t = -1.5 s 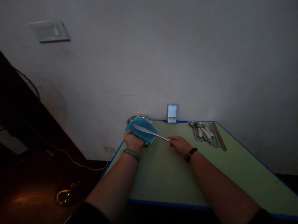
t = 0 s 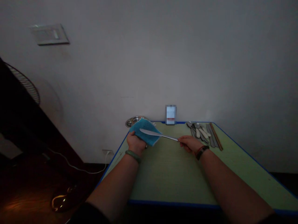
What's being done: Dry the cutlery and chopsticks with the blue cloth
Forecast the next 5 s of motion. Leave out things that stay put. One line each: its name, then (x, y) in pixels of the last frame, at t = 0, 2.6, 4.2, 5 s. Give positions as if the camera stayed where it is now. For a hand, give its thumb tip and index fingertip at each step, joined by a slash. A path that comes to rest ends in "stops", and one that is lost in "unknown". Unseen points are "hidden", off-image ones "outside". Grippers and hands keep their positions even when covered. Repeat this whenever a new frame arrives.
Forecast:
silver table knife: (160, 135) (212, 128) (213, 134) (211, 133)
right hand: (177, 140)/(180, 143) (224, 139)/(219, 139) (217, 140)/(215, 143) (213, 142)/(212, 142)

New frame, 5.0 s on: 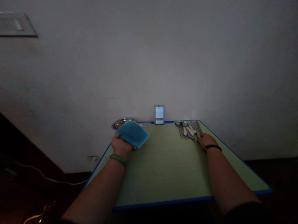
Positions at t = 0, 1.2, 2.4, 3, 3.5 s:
left hand: (122, 132)/(125, 125) (117, 131)/(123, 124) stops
right hand: (199, 139)/(198, 139) (196, 134)/(197, 134) (134, 148)/(137, 146) (147, 144)/(148, 144) (148, 144)/(152, 144)

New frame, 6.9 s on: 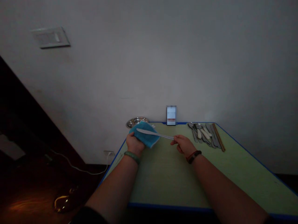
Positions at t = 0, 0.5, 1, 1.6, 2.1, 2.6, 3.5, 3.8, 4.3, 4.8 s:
blue cloth: (145, 134) (145, 134) (146, 133) (148, 133) (152, 136) (154, 136) (151, 134) (148, 132) (143, 131) (143, 132)
silver table knife: (157, 134) (157, 137) (155, 137) (154, 135) (152, 133) (151, 132) (149, 135) (150, 135) (153, 134) (156, 134)
right hand: (174, 138)/(173, 139) (174, 141)/(174, 146) (172, 143)/(173, 148) (171, 141)/(172, 148) (169, 141)/(169, 147) (168, 137)/(166, 140) (164, 144)/(161, 139) (165, 145)/(161, 139) (169, 141)/(166, 136) (173, 137)/(170, 134)

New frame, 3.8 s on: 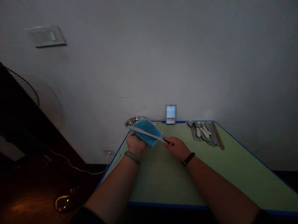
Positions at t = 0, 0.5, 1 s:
silver table knife: (149, 134) (152, 134) (155, 133)
right hand: (164, 144)/(160, 139) (169, 140)/(165, 136) (172, 136)/(170, 133)

